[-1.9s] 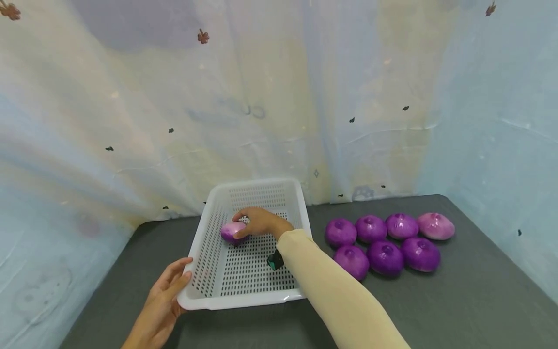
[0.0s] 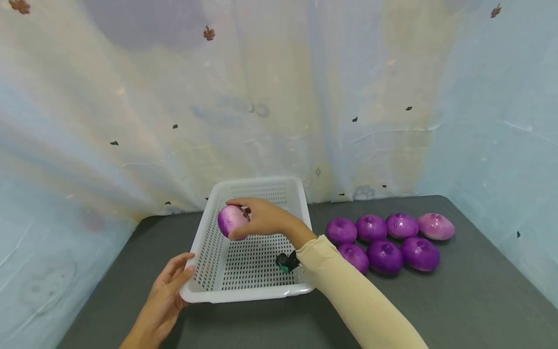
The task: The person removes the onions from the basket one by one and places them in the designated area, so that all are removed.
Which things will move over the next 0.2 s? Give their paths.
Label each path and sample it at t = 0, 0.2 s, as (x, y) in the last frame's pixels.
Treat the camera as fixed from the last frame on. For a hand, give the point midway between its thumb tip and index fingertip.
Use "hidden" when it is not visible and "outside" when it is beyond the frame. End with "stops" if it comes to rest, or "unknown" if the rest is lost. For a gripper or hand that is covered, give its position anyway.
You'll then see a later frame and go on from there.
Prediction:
purple onion with a pale underside: (234, 222) (247, 219)
right hand: (223, 220) (238, 218)

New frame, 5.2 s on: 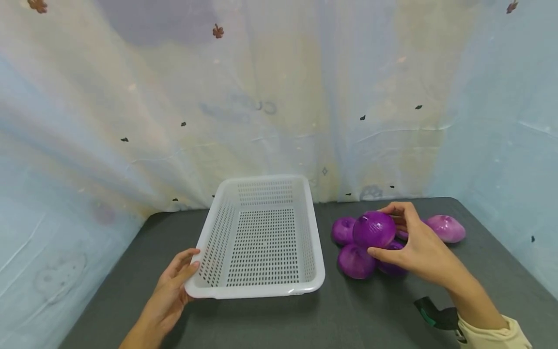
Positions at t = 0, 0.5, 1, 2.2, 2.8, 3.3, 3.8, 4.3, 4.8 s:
purple onion with a pale underside: (374, 231) (374, 230) (374, 230) (410, 226) (448, 224) (464, 235) (469, 246) (470, 253) (467, 254)
right hand: (373, 231) (376, 234) (373, 231) (407, 225) (444, 221) (459, 232) (467, 244) (467, 251) (464, 252)

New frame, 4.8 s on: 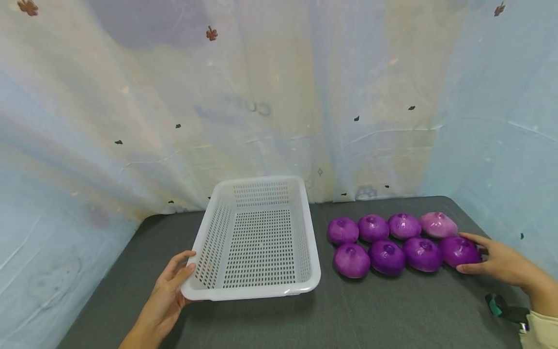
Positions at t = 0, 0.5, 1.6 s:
right hand: (457, 250) (456, 249) (458, 239)

